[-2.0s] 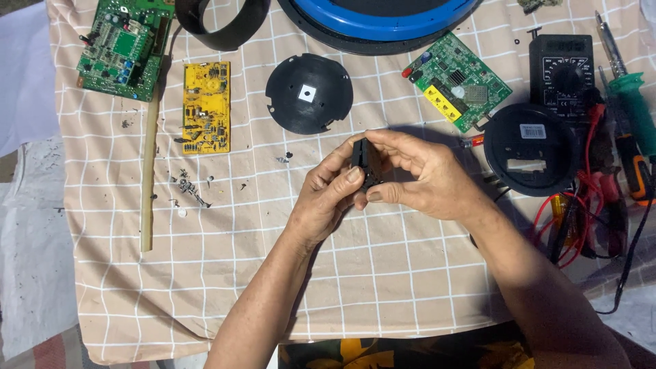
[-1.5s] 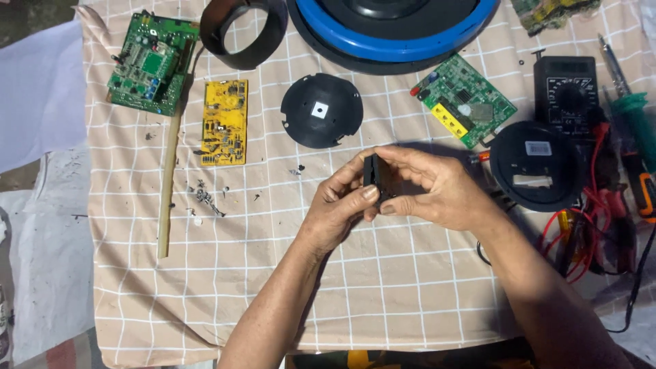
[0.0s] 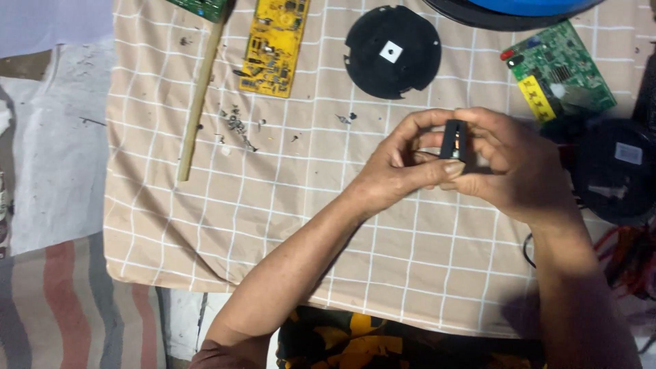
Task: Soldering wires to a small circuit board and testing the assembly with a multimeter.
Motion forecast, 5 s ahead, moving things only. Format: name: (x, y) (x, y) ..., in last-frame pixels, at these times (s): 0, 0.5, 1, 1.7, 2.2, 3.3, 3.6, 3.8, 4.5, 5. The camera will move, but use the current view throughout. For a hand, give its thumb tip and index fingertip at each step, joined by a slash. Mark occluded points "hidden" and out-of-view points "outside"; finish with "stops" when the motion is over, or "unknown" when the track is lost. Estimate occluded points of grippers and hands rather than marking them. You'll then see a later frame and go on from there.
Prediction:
black clock movement housing with battery: (450, 141) (436, 147) (444, 149) (448, 150) (445, 148) (442, 143) (426, 129) (422, 136) (450, 155) (451, 151)
black clock movement cover with coil and white insert: (462, 141) (447, 150) (457, 148) (460, 149) (454, 146) (453, 142) (442, 126) (435, 137) (462, 149) (464, 148)
left hand: (453, 172)/(452, 120) (442, 155)/(437, 119) (455, 172)/(452, 105) (465, 173)/(465, 114) (449, 166)/(461, 115) (454, 160)/(454, 111) (422, 133)/(418, 98) (414, 121)/(427, 112) (462, 183)/(456, 117) (471, 180)/(472, 110)
right hand: (444, 186)/(456, 117) (432, 185)/(447, 116) (460, 156)/(458, 112) (468, 160)/(459, 121) (464, 161)/(462, 122) (459, 152)/(458, 112) (457, 151)/(468, 104) (426, 177)/(451, 114) (460, 168)/(462, 109) (462, 156)/(450, 115)

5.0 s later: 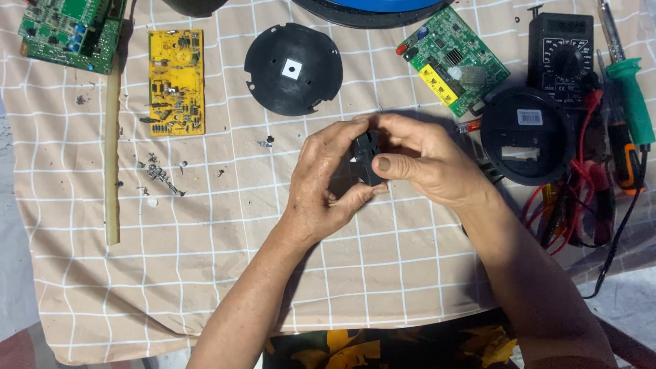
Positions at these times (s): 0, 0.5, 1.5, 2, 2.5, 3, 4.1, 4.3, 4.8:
black clock movement housing with battery: (364, 159) (358, 152) (347, 157) (350, 156) (353, 155) (365, 158) (336, 140) stops
black clock movement cover with coil and white insert: (375, 154) (375, 142) (367, 143) (371, 138) (374, 135) (375, 136) (398, 118) (397, 119) (392, 125)
left hand: (388, 184)/(364, 120) (385, 185)/(356, 115) (375, 178)/(350, 128) (375, 176)/(355, 125) (373, 175)/(351, 122) (386, 172)/(358, 125) (306, 134)/(333, 104) stops
right hand: (376, 161)/(360, 122) (380, 152)/(360, 128) (371, 160)/(360, 114) (373, 155)/(366, 110) (381, 147)/(369, 107) (380, 149)/(368, 108) (423, 100)/(394, 117) (421, 100)/(404, 117) (410, 102)/(401, 105)

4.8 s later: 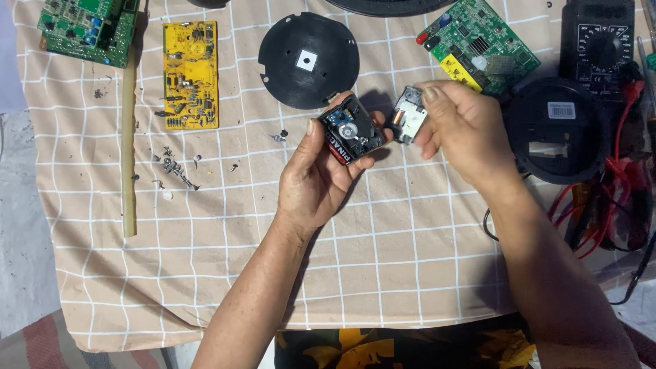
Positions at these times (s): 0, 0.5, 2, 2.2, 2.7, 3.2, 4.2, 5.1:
black clock movement housing with battery: (351, 130) (352, 133) (360, 136) (361, 138) (357, 138) (360, 140) (475, 92) (328, 177)
black clock movement cover with coil and white insert: (408, 116) (410, 111) (419, 108) stops
left hand: (315, 123)/(350, 95) (317, 125)/(351, 98) (335, 138)/(362, 105) (331, 134)/(360, 110) (326, 134)/(355, 111) (330, 136)/(360, 113) (240, 119)/(258, 113) (224, 110)/(244, 110)
right hand: (428, 92)/(418, 95) (430, 111)/(428, 102) (400, 135)/(395, 130) (426, 126)/(419, 116) (389, 148)/(399, 118) (385, 154)/(391, 122) (503, 70)/(501, 56) (406, 103)/(428, 67)

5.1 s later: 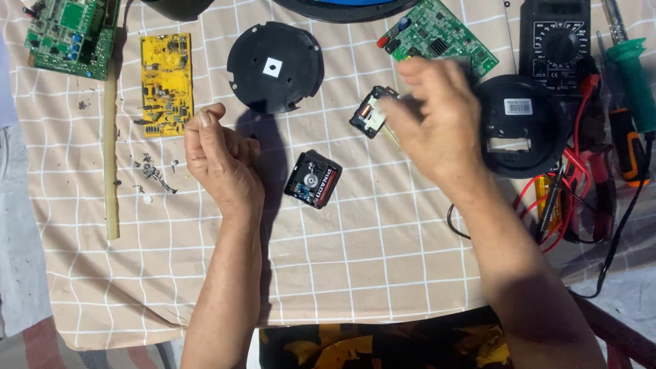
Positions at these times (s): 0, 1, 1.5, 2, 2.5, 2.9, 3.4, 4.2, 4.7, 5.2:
black clock movement cover with coil and white insert: (373, 112) (373, 112) (373, 112) (373, 112) (373, 112) (373, 112) (373, 112) (373, 112) (326, 125) (338, 124)
thin black and pale yellow clock hand: (392, 136) (377, 123) (372, 119) (375, 109) (345, 129) (342, 126) (354, 119) (396, 99) hidden hidden
left hand: (202, 118)/(223, 117) (221, 113)/(216, 106) (237, 114)/(233, 108) (258, 122)/(252, 115) (335, 155)/(326, 142) (338, 150)/(334, 150) (344, 158)/(338, 162) (299, 130)/(300, 134) (290, 126)/(292, 131) (314, 155)/(295, 147)
right hand: (381, 106)/(398, 70) (356, 118)/(363, 88) (384, 137)/(381, 125) (387, 114)/(381, 111) (355, 134)/(356, 126) (343, 143)/(348, 132) (353, 127)/(351, 122) (397, 104)/(402, 92) (337, 150)/(341, 98) (344, 153)/(349, 95)

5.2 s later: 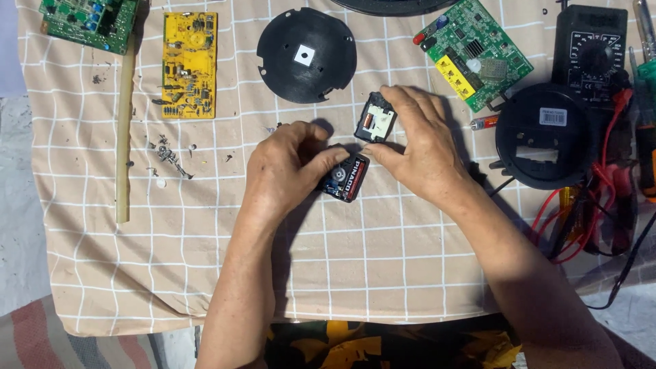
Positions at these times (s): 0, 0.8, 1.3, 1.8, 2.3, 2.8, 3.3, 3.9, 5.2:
black clock movement housing with battery: (343, 176) (313, 128) (322, 131) (323, 125) (321, 126) (347, 129) (349, 124) (328, 134) (322, 145)
black clock movement cover with coil and white insert: (376, 119) (386, 109) (387, 110) (389, 108) (390, 105) (392, 111) (393, 117) stops
green-handled soldering iron: (649, 78) (649, 78) (649, 78) (649, 78) (649, 78) (649, 78) (649, 78) (649, 78) outside
left hand: (343, 149)/(322, 139) (288, 100)/(309, 101) (282, 102)/(326, 93) (284, 104)/(330, 86) (289, 106)/(330, 83) (313, 115)/(344, 93) (301, 108)/(334, 90) (280, 100)/(329, 92) (296, 105)/(342, 101)
right hand: (369, 149)/(383, 90) (375, 136)/(392, 72) (375, 138)/(402, 78) (373, 133)/(405, 70) (374, 133)/(407, 72) (345, 154)/(352, 135) (366, 149)/(367, 139) (454, 115)/(451, 111) outside

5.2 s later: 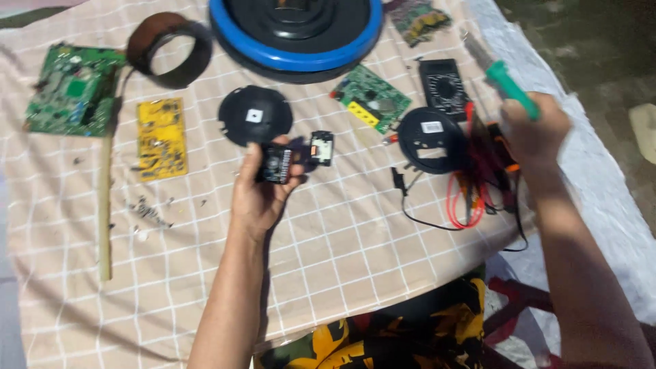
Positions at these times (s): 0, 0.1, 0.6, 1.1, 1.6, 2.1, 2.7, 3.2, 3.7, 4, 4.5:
green-handled soldering iron: (503, 79) (490, 73) (327, 160) (321, 150) (555, 58) (517, 53) (426, 85) (427, 85) (389, 154) (373, 160) (372, 160)
left hand: (252, 146)/(286, 140) (264, 153)/(295, 141) (258, 156)/(286, 129) (246, 153)/(276, 127) (242, 146)/(276, 137) (254, 146)/(283, 138) (258, 146)/(287, 139) (257, 148)/(288, 138) (262, 146)/(294, 136) stops
right hand: (509, 104)/(522, 106) (500, 109)/(510, 103) (364, 186)/(366, 176) (318, 151)/(325, 126) (571, 30)/(553, 45) (520, 31)/(510, 54) (423, 64)/(425, 74) (424, 73)/(424, 77) (379, 146)/(381, 137) (363, 159)/(364, 144) (362, 158)/(364, 143)

